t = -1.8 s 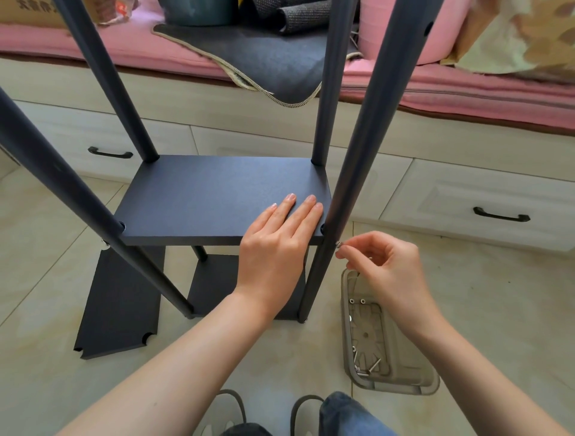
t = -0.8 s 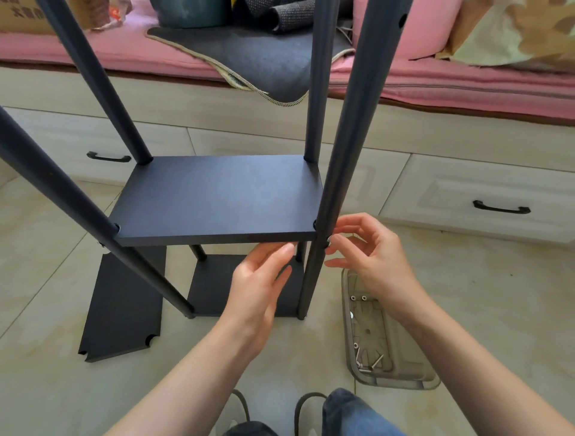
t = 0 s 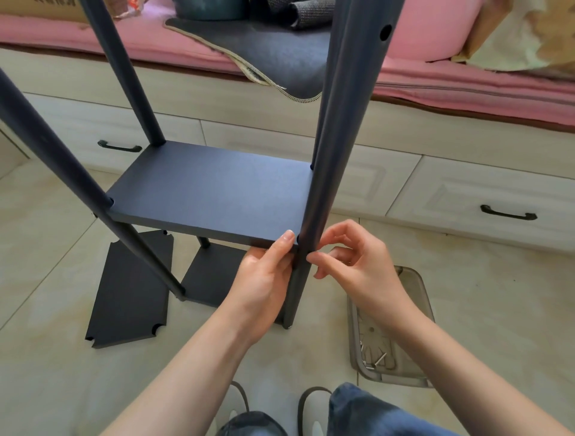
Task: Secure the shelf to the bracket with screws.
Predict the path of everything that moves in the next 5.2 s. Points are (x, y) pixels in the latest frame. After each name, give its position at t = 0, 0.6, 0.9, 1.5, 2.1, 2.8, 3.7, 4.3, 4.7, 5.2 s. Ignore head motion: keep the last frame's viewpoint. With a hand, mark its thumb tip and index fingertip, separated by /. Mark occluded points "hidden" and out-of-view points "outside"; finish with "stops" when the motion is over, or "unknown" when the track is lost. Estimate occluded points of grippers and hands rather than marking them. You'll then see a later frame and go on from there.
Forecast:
black four-post shelf rack: (216, 193) (249, 179) (236, 180) (218, 173) (221, 162) (253, 168) (251, 175) (237, 176) (165, 167) (69, 225)
small silver nut: (361, 295) (361, 295) (361, 295) (361, 295) (361, 295) (361, 295) hidden hidden (336, 249) (262, 248)
left hand: (288, 231)/(310, 230) (289, 224)/(306, 218) (293, 236)/(298, 213) (265, 217)/(270, 196) (252, 188)/(253, 183) (285, 197)/(274, 191) (294, 211)/(283, 204) (272, 199)/(263, 193) (152, 164)/(170, 168) outside/(25, 213)
right hand: (308, 255)/(322, 247) (298, 253)/(316, 224) (289, 245)/(292, 223) (276, 198)/(253, 185) (336, 217)/(316, 203) (370, 324)/(367, 322) (363, 307)/(360, 300) (367, 288)/(372, 303) (337, 252)/(336, 247) (251, 250)/(252, 244)

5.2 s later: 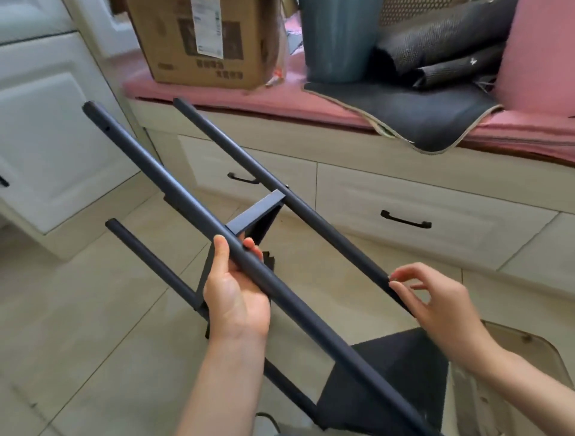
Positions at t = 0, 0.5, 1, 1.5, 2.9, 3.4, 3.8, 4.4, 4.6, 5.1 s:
black four-post shelf rack: (244, 245) (233, 273) (239, 281) (236, 285) (247, 271) (247, 270) (247, 267) stops
small silver nut: (399, 288) (330, 274) (334, 261) (256, 294) hidden hidden hidden hidden hidden hidden
left hand: (219, 235)/(237, 234) (214, 279)/(232, 271) (234, 289)/(250, 279) (216, 307)/(233, 310) (216, 297)/(234, 293) (215, 296)/(231, 292) stops
right hand: (392, 289)/(390, 282) (332, 281)/(329, 273) (337, 267)/(333, 260) (256, 294)/(253, 293) (233, 294)/(234, 300) (229, 294)/(228, 301) (229, 294)/(232, 302) (230, 296)/(226, 299) stops

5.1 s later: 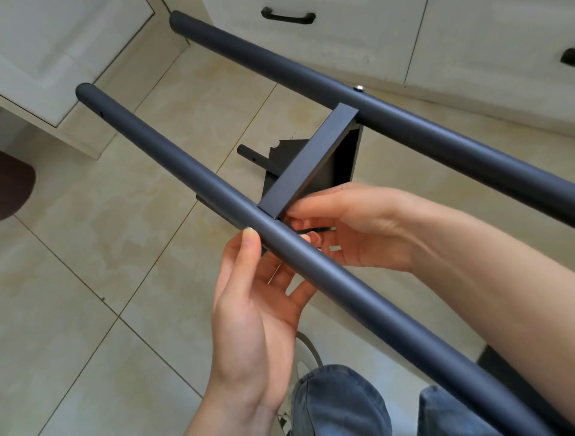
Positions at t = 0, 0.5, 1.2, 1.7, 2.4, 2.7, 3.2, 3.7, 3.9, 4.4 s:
right hand: (281, 218)/(274, 224) (276, 214)/(270, 226) (278, 219)/(280, 229) (283, 218)/(286, 223) (279, 212)/(286, 223) (280, 215)/(287, 226) (276, 211)/(283, 228) (278, 210)/(282, 228) (283, 210)/(273, 215) (288, 215)/(286, 217)

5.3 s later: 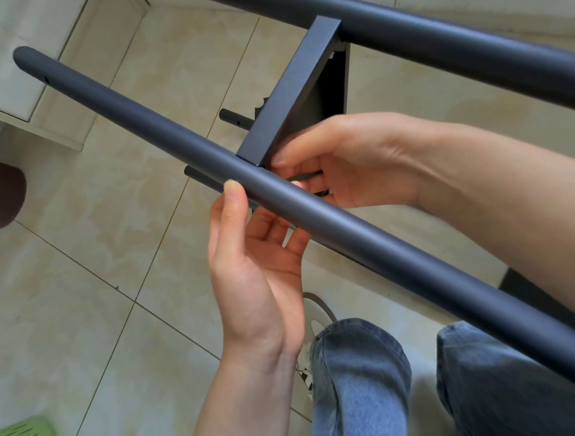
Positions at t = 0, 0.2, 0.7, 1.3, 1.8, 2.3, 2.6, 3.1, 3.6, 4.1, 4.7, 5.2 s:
black four-post shelf rack: (295, 99) (295, 99) (294, 99) (295, 99) (294, 98) (296, 96) (296, 97) (297, 98) (294, 102) (290, 130) (290, 78) (316, 15)
left hand: (233, 191)/(260, 177) (234, 191)/(262, 178) (234, 191)/(261, 178) (233, 191)/(261, 179) (234, 190)/(261, 177) (235, 190)/(262, 177) (235, 189)/(261, 175) (236, 191)/(262, 178) (231, 192)/(259, 178) (232, 193)/(257, 176) (116, 150)/(174, 90) unknown
right hand: (269, 169)/(263, 169) (262, 162)/(269, 184) (266, 165)/(259, 177) (265, 164)/(249, 174) (264, 167)/(265, 178) (271, 171)/(275, 175) (265, 166)/(261, 175) (264, 168)/(265, 180) (265, 164)/(270, 180) (290, 86)/(286, 96) unknown

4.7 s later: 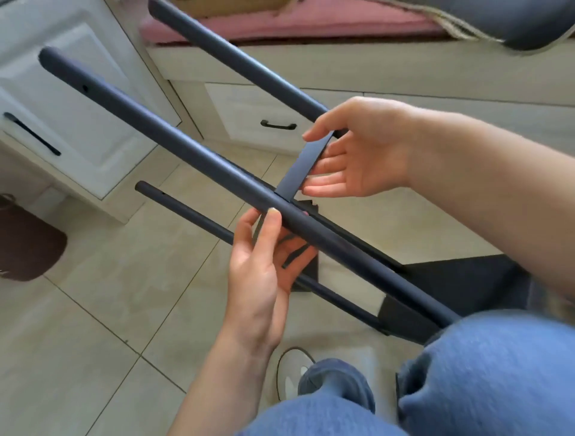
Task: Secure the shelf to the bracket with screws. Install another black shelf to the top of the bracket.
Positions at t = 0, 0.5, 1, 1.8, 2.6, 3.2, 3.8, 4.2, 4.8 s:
black four-post shelf rack: (296, 193) (321, 164) (387, 173) (405, 181) (424, 176) (434, 178) stops
black notched shelf panel: (304, 256) (304, 256) (304, 256) (304, 256) (304, 256) (304, 256) (304, 256) (289, 245) (271, 254)
silver screw: hidden (398, 196) outside outside hidden hidden hidden hidden hidden
left hand: (277, 217)/(278, 204) (399, 213)/(400, 164) outside (461, 227)/(468, 192) (437, 216)/(454, 171) (307, 277)/(321, 248) (256, 284)/(257, 270) (271, 284)/(266, 269) (251, 282)/(243, 278)
right hand: (301, 145)/(305, 156) (421, 116)/(398, 127) outside/(573, 147) outside outside (388, 283)/(394, 279) (299, 289)/(305, 299) (304, 283)/(314, 284) (298, 275)/(300, 277)

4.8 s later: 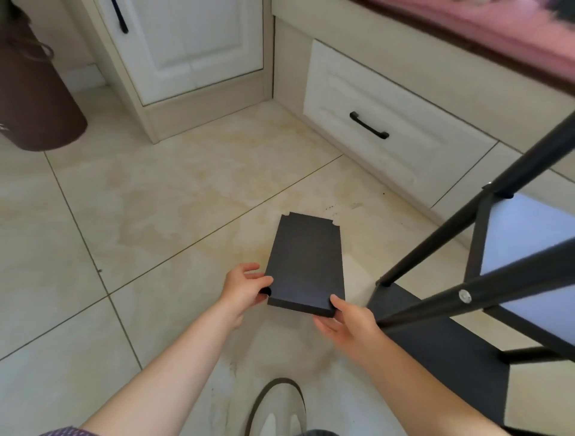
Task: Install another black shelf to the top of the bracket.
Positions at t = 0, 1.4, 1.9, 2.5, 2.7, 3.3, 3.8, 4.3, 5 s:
black notched shelf panel: (305, 263) hidden hidden hidden hidden hidden hidden hidden outside

